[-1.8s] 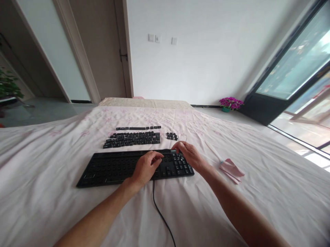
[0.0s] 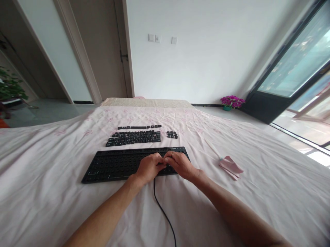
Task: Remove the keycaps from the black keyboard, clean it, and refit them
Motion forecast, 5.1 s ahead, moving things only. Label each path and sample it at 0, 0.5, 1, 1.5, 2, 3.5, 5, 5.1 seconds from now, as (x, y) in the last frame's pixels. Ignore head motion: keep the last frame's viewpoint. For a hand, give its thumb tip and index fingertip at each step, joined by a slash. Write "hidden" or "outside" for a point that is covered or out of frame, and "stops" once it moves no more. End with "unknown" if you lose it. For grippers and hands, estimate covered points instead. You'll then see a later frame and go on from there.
wire keycap puller: (169, 154) (174, 159) (172, 152) (177, 139) (175, 137) (169, 162) (172, 150) (169, 151)
black keycap: hidden hidden (167, 159) (172, 142) stops
left hand: (165, 166)/(165, 166) (168, 165)/(168, 164) (165, 161)/(166, 161) (162, 154)/(162, 150) (161, 155)/(162, 150) (165, 171)/(163, 171) (161, 166)/(164, 154) (161, 166)/(163, 152)
right hand: (165, 159)/(164, 164) (174, 156)/(169, 162) (170, 158)/(168, 159) (174, 142)/(173, 143) (174, 139)/(173, 140) (165, 163)/(163, 172) (173, 151)/(167, 151) (170, 152)/(166, 154)

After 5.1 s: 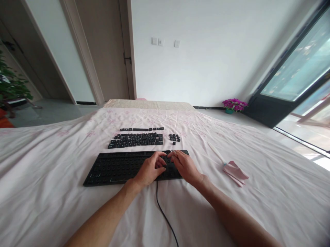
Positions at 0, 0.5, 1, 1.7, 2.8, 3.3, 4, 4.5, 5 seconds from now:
wire keycap puller: (172, 154) (177, 151) (181, 142) (179, 138) (176, 142) (176, 138) (179, 155) (174, 165) (175, 163)
black keycap: hidden (172, 155) (177, 145) (173, 145) stops
left hand: (164, 170)/(166, 156) (165, 167)/(164, 154) (162, 166)/(165, 157) (162, 166)/(167, 162) (162, 166)/(167, 162) (162, 166)/(168, 163) (164, 173)/(169, 166) (170, 174)/(170, 177) (169, 175)/(169, 174)
right hand: (173, 156)/(169, 158) (174, 155)/(172, 156) (179, 144)/(179, 145) (176, 142)/(176, 142) (173, 146)/(173, 145) (173, 139)/(174, 143) (174, 158)/(172, 166) (168, 171)/(167, 177) (170, 163)/(170, 174)

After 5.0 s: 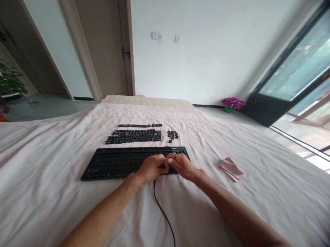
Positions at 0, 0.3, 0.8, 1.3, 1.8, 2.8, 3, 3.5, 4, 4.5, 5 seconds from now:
wire keycap puller: (173, 158) (174, 156) (183, 153) (187, 152) (172, 153) (178, 138) (177, 138) (184, 140) (182, 155) (177, 162) (177, 163)
black keycap: hidden hidden hidden hidden (167, 157) (174, 141) stops
left hand: (166, 170)/(166, 170) (166, 170)/(166, 170) (169, 171)/(172, 168) (168, 172)/(169, 168) (166, 161)/(167, 158) (164, 162)/(168, 157) (164, 162)/(167, 157) (165, 164)/(168, 159) (167, 170)/(171, 164) (169, 170)/(171, 169) (176, 168)/(171, 169)
right hand: (168, 158)/(168, 169) (167, 157)/(168, 168) (178, 153)/(174, 164) (182, 149)/(178, 157) (170, 155)/(169, 159) (176, 141)/(176, 141) (175, 141)/(175, 141) (180, 138)/(176, 146) (177, 160)/(177, 163) (170, 169)/(169, 172) (170, 166)/(172, 171)

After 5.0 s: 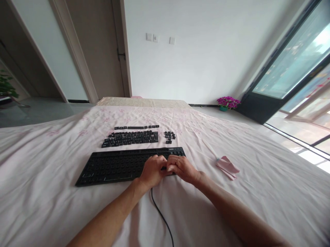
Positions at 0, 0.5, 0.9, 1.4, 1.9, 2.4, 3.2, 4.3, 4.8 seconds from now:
wire keycap puller: (174, 164) (182, 156) (180, 170) (168, 161) (179, 138) (180, 138) (186, 144) (173, 146) (173, 145)
black keycap: hidden hidden hidden (164, 161) (175, 141) stops
left hand: (173, 169)/(168, 171) (173, 170)/(172, 169) (171, 167)/(170, 166) (166, 160)/(162, 149) (162, 159)/(160, 147) (159, 156)/(159, 147) (157, 154)/(157, 150) (166, 154)/(169, 152) (167, 155)/(169, 153)
right hand: (167, 168)/(169, 173) (177, 155)/(175, 165) (172, 170)/(170, 171) (166, 162)/(165, 162) (177, 141)/(176, 141) (178, 140)/(178, 142) (185, 142)/(183, 151) (172, 145)/(170, 150) (170, 145)/(169, 150)

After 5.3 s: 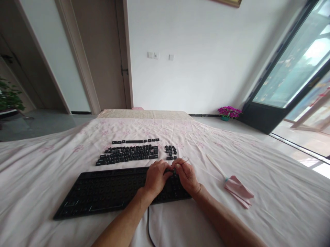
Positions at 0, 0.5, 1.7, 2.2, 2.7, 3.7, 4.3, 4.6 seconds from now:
wire keycap puller: (182, 163) (176, 172) (186, 145) (183, 150) (179, 156) (180, 171) (182, 159) (181, 165)
black keycap: hidden (167, 167) (182, 147) stops
left hand: (171, 173)/(171, 171) (165, 169)/(167, 160) (165, 165)/(166, 160) (167, 169)/(170, 167) (170, 173)/(174, 170) (175, 172)/(174, 171) (172, 171)/(174, 168) (172, 171)/(173, 169)
right hand: (177, 164)/(173, 168) (175, 167)/(167, 166) (183, 146)/(183, 146) (180, 153)/(176, 156) (175, 161)/(173, 166) (179, 168)/(175, 172) (181, 159)/(179, 163) (177, 168)/(177, 170)

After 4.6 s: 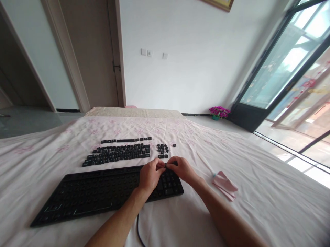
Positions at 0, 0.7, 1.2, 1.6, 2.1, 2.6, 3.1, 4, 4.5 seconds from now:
wire keycap puller: (172, 163) (182, 143) (184, 140) (181, 152) (174, 160) (173, 160) (178, 160) (172, 179) (175, 157)
black keycap: (166, 165) (179, 145) stops
left hand: (164, 169)/(164, 166) (163, 168)/(164, 167) (163, 168)/(164, 167) (165, 171)/(167, 167) (166, 172)/(168, 167) (166, 172)/(168, 167) (171, 171)/(169, 169) (165, 166)/(166, 165) (165, 166)/(165, 158)
right hand: (168, 166)/(168, 167) (180, 145)/(179, 145) (184, 137)/(180, 144) (176, 153)/(173, 157) (171, 158)/(170, 165) (171, 159)/(170, 167) (174, 160)/(171, 169) (166, 173)/(160, 171) (172, 157)/(170, 157)

